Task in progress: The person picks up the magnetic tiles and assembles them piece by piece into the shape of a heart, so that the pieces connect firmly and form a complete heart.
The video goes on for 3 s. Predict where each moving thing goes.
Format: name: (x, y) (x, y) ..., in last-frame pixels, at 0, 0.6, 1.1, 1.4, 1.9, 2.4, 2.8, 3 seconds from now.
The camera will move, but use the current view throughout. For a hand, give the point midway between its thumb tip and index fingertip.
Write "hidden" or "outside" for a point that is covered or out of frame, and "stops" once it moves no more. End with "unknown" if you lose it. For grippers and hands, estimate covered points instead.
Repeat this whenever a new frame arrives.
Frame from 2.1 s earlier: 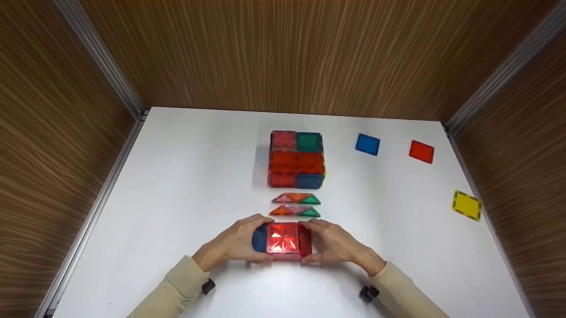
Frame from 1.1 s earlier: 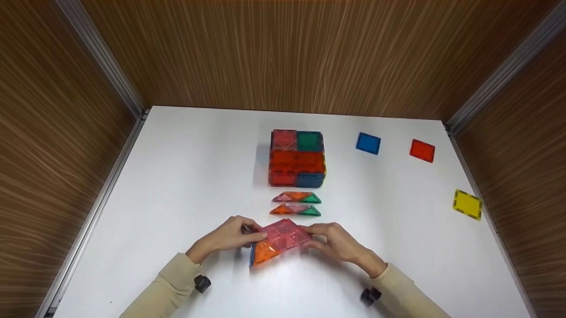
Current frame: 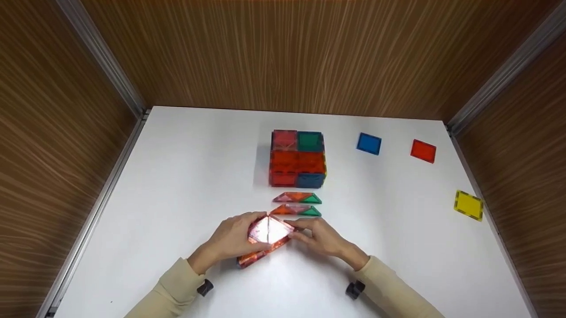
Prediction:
pink and orange trapezoid tile block: (265, 238) (256, 237) (235, 223) (229, 208) (234, 188) (241, 163) (251, 154) (259, 154)
left hand: (274, 228) (264, 227) (239, 212) (232, 196) (237, 178) (245, 154) (256, 144) (262, 144)
right hand: (291, 228) (314, 194) (323, 166) (322, 165) (322, 165) stops

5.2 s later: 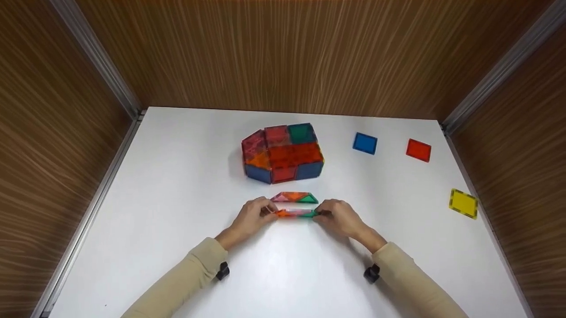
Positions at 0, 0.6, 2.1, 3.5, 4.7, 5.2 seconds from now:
orange-pink-green triangle tile strip: (294, 214) (299, 221) (298, 221) (302, 224) (309, 231) (309, 232)
yellow square magnetic tile: (463, 203) (463, 203) (457, 197) (345, 207) (329, 216) (328, 217)
left hand: (282, 213) (284, 219) (283, 219) (286, 223) (292, 229) (291, 225)
right hand: (319, 214) (331, 216) (457, 193) (350, 194) (332, 204) (331, 205)

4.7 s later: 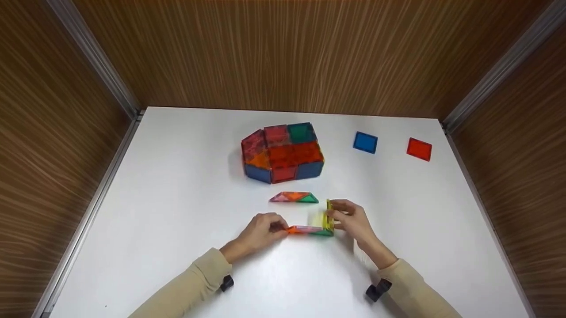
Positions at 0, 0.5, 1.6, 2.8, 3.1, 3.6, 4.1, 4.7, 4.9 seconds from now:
blue square magnetic tile: (365, 142) (365, 142) (365, 142) (365, 142) (365, 141) (362, 154) (360, 159) (353, 174) (344, 178)
left hand: (292, 230) (292, 226) (296, 200) stops
right hand: (333, 204) (331, 205) (330, 204) (365, 159) (366, 154) (364, 162) (361, 159) (355, 174) (345, 180)

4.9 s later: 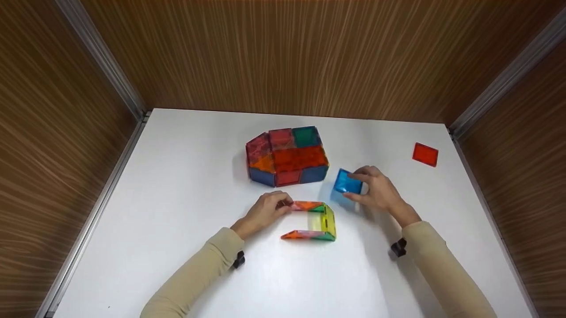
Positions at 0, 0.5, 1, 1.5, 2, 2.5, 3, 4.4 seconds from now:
blue square magnetic tile: (348, 183) (319, 207) (310, 216) stops
red square magnetic tile: (425, 155) (425, 155) (425, 155) (425, 155) (425, 154) (425, 154) (415, 162) (395, 181)
right hand: (349, 184) (322, 210) (311, 218) (360, 178) (404, 166) (420, 164) (413, 171) (399, 181)

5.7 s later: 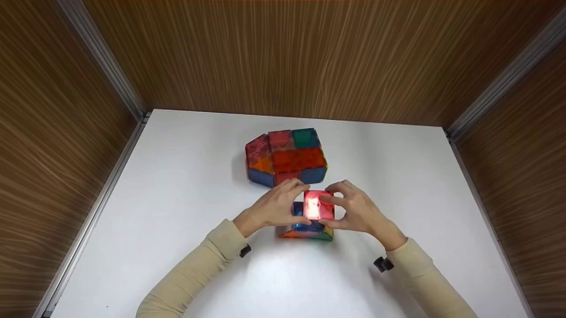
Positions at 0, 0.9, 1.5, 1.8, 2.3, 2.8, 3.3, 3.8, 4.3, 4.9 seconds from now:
pink-orange-green triangle tile strip: hidden hidden hidden hidden hidden hidden hidden (305, 207) (305, 202) (302, 186)
yellow square magnetic tile: (329, 231) (329, 231) (329, 231) (328, 221) (327, 220) (328, 218) (328, 221) (328, 217) (327, 208) (324, 188)
blue square magnetic tile: (302, 223) (302, 223) (302, 223) (308, 217) (307, 217) (308, 220) (308, 223) (309, 227) (307, 222) (307, 203)
red square magnetic tile: (319, 205) (311, 212) (290, 211) (282, 217) (283, 219) (283, 220) (284, 222) (283, 222) (283, 211) (283, 195)
left hand: (315, 203) (313, 211) (297, 211) (290, 216) (292, 218) (291, 219) (292, 217) (293, 210) (294, 204) (292, 190)
right hand: (325, 209) (324, 212) (326, 211) (327, 218) (324, 219) (329, 210) (328, 214) (328, 211) (327, 203) (326, 186)

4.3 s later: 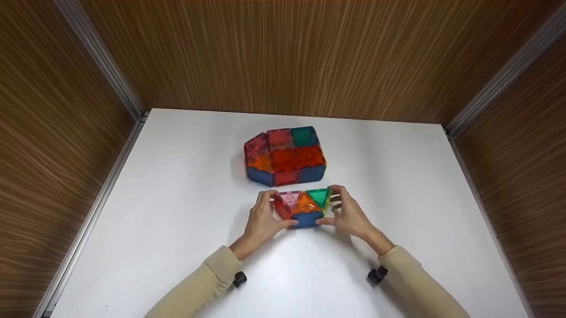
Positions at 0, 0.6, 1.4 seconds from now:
pink-orange-green triangle tile strip: (304, 201) (301, 185) (300, 180)
yellow square magnetic tile: (326, 206) (323, 187) hidden
blue square magnetic tile: (306, 220) (306, 201) (305, 196)
red square magnetic tile: (282, 209) (282, 193) (282, 190)
left hand: (293, 203) (291, 188) (276, 178)
right hand: (327, 201) (325, 185) (328, 164)

